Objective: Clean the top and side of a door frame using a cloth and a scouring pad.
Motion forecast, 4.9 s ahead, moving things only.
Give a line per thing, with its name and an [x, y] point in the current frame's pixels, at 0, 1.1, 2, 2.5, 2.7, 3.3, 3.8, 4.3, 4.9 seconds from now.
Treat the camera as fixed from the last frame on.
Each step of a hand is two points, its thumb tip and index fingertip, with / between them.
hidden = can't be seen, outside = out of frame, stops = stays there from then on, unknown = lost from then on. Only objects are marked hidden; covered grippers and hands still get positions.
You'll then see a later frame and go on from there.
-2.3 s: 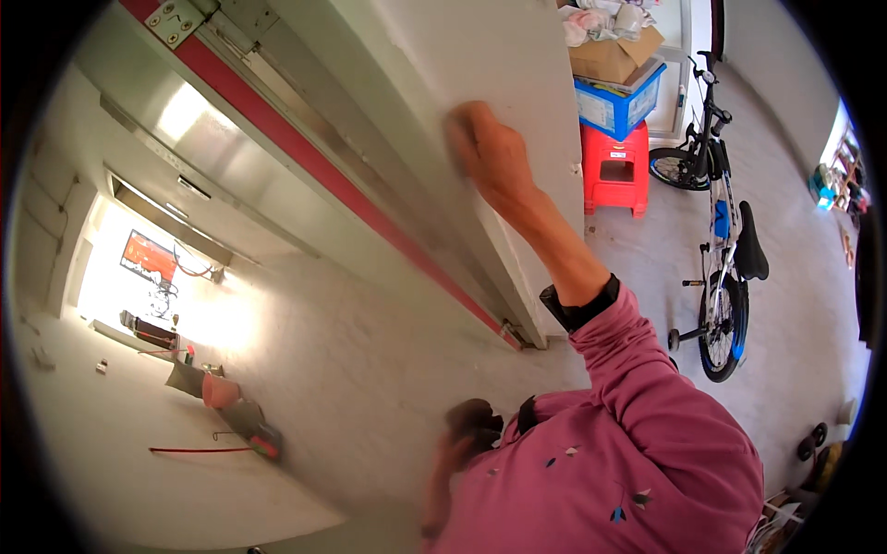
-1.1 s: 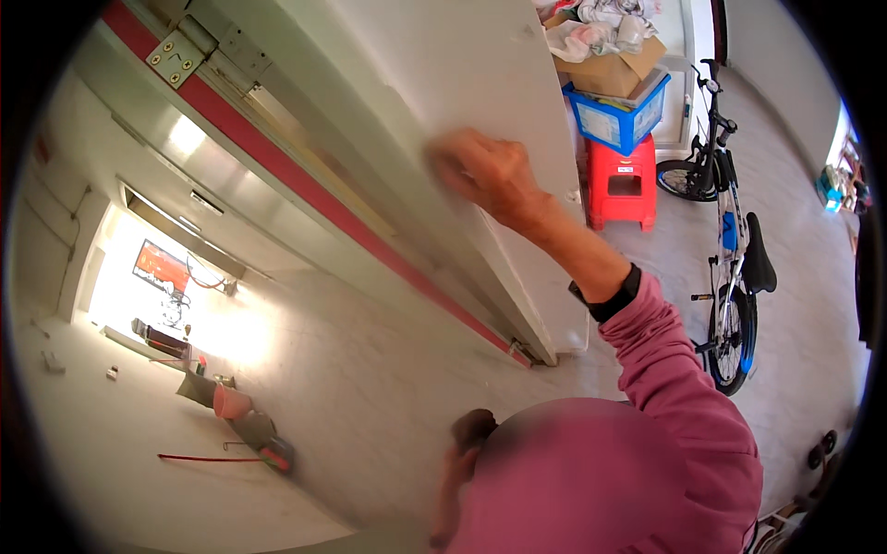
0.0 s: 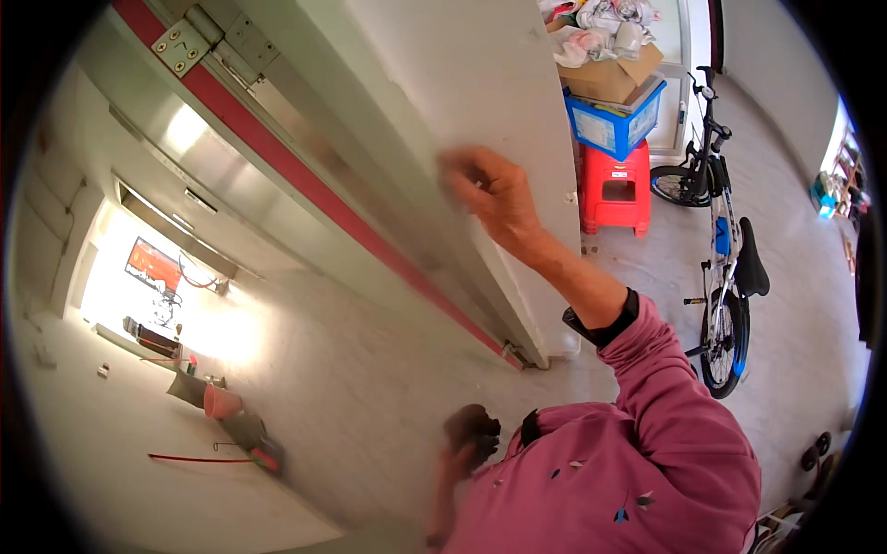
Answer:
right hand: [452, 171]/[446, 164] [446, 160]/[450, 163] [441, 164]/[440, 161] [443, 153]/[445, 156] [456, 157]/[454, 164] [450, 151]/[451, 157] [449, 149]/[449, 153] [445, 159]/[452, 156] [442, 152]/[446, 150]

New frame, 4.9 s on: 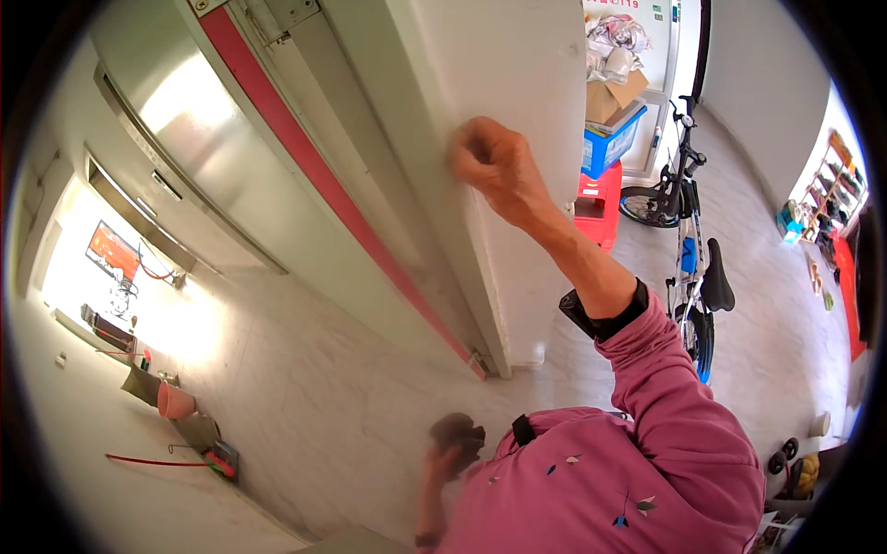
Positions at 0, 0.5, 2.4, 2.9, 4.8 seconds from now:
dark brown cloth: [457, 435] [459, 437] [454, 436] [448, 444] [438, 444]
left hand: [458, 446]/[454, 436] [458, 446]/[457, 437] [460, 444]/[454, 426] [452, 454]/[443, 440] [447, 455]/[438, 446]
right hand: [455, 149]/[457, 147] [465, 144]/[466, 158] [488, 165]/[491, 155] [464, 153]/[468, 140] [462, 129]/[467, 112]

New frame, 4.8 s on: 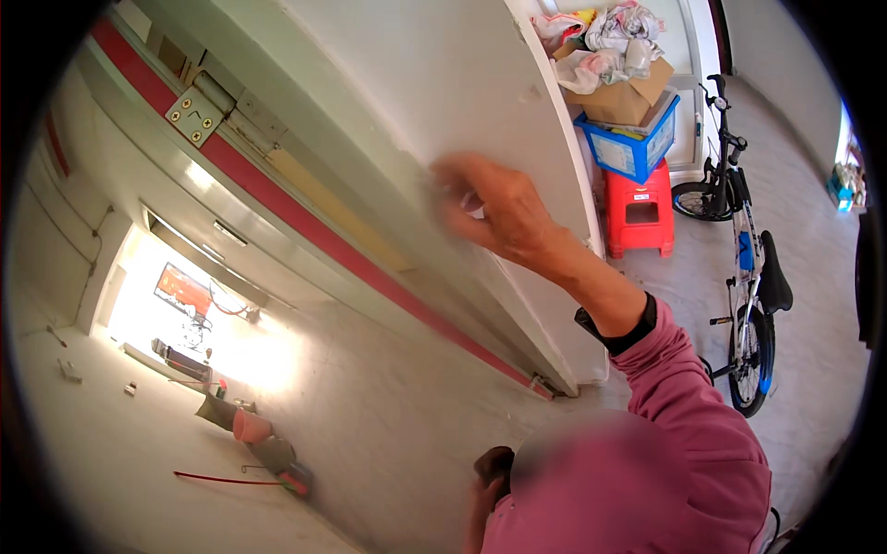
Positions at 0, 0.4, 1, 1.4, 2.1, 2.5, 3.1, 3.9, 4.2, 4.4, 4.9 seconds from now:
dark brown cloth: [495, 465] [504, 461] [493, 459] [500, 464] [512, 465] [506, 463] [491, 475] [485, 479] [483, 481] [482, 482] [493, 474]
right hand: [453, 191]/[452, 175] [469, 167]/[471, 161] [438, 111]/[438, 121] [459, 51]/[450, 45] [421, 129]/[416, 117] [453, 199]/[449, 186] [465, 197]/[466, 186] [450, 180]/[451, 169] [457, 183]/[461, 174] [451, 184]/[455, 171] [450, 180]/[455, 170]

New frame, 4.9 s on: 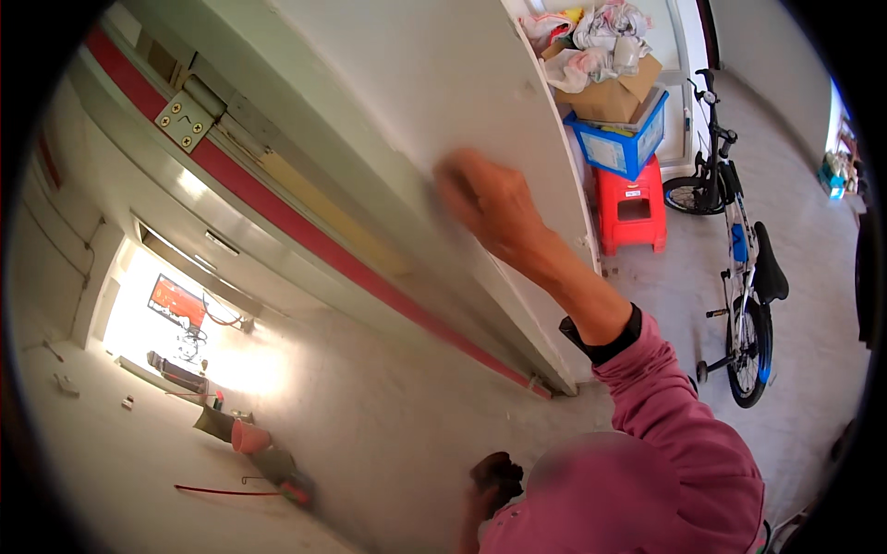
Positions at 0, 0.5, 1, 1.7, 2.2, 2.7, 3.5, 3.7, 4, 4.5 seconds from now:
dark brown cloth: [498, 475] [478, 438] [481, 435] [482, 448] [471, 459] [463, 464] [436, 468] stops
strip of clear tape: hidden hidden hidden hidden [472, 205] [555, 270] [620, 375] [600, 395] hidden hidden
left hand: [497, 484]/[491, 486] [479, 452]/[471, 445] [475, 446]/[472, 436] [476, 458]/[476, 447] [467, 469]/[464, 461] [458, 475]/[456, 466] [429, 479]/[427, 469] stops
right hand: [451, 181]/[456, 171] [461, 165]/[463, 160] [447, 162]/[439, 155] [521, 164]/[526, 161] [475, 215]/[490, 220] [554, 276]/[563, 288] [630, 371]/[626, 383] [631, 388]/[629, 400] [560, 346]/[562, 346] [515, 312]/[520, 306]

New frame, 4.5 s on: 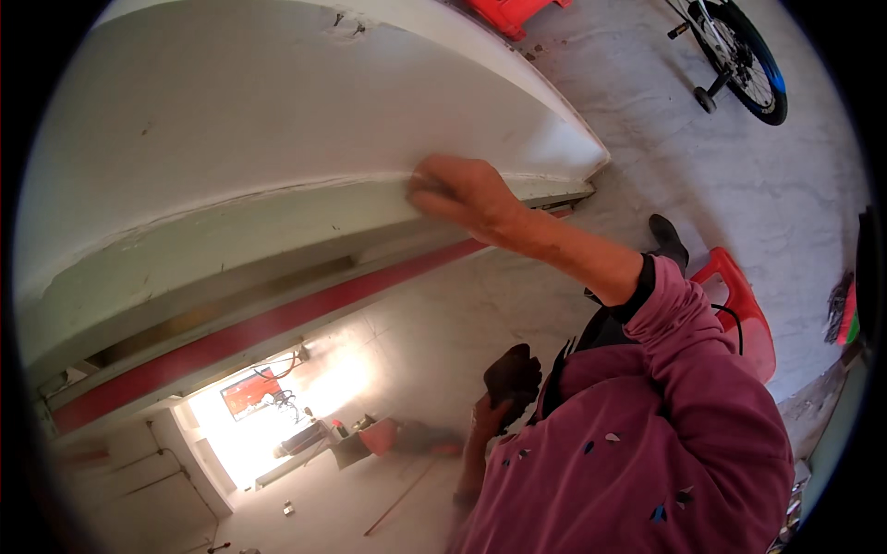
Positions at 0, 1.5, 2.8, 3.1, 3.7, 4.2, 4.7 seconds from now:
strip of clear tape: hidden hidden hidden hidden [465, 201] [484, 198] [596, 185]
right hand: [421, 196]/[421, 184] [410, 173]/[402, 164] [420, 156]/[418, 144] [401, 162]/[393, 151] [446, 149]/[441, 155] [456, 133]/[451, 138] [590, 128]/[590, 133]

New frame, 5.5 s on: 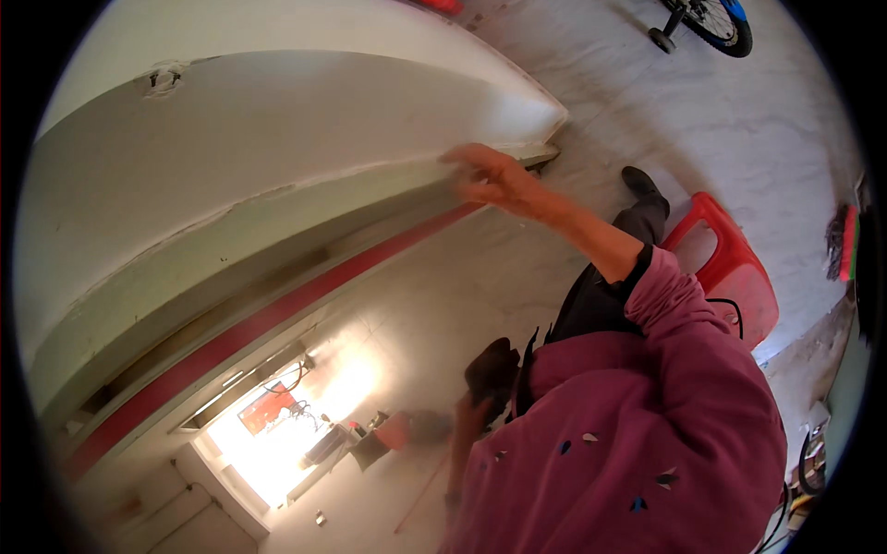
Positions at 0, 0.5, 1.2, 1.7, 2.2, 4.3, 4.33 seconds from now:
left hand: [492, 398]/[485, 386] [491, 404]/[483, 393] [481, 394]/[476, 381] [480, 389]/[477, 376] stops
right hand: [462, 184]/[449, 165] [420, 195]/[417, 182] [432, 165]/[439, 154] [420, 187]/[423, 181] [420, 190]/[418, 178] [410, 190]/[413, 184] [410, 189]/[411, 185]

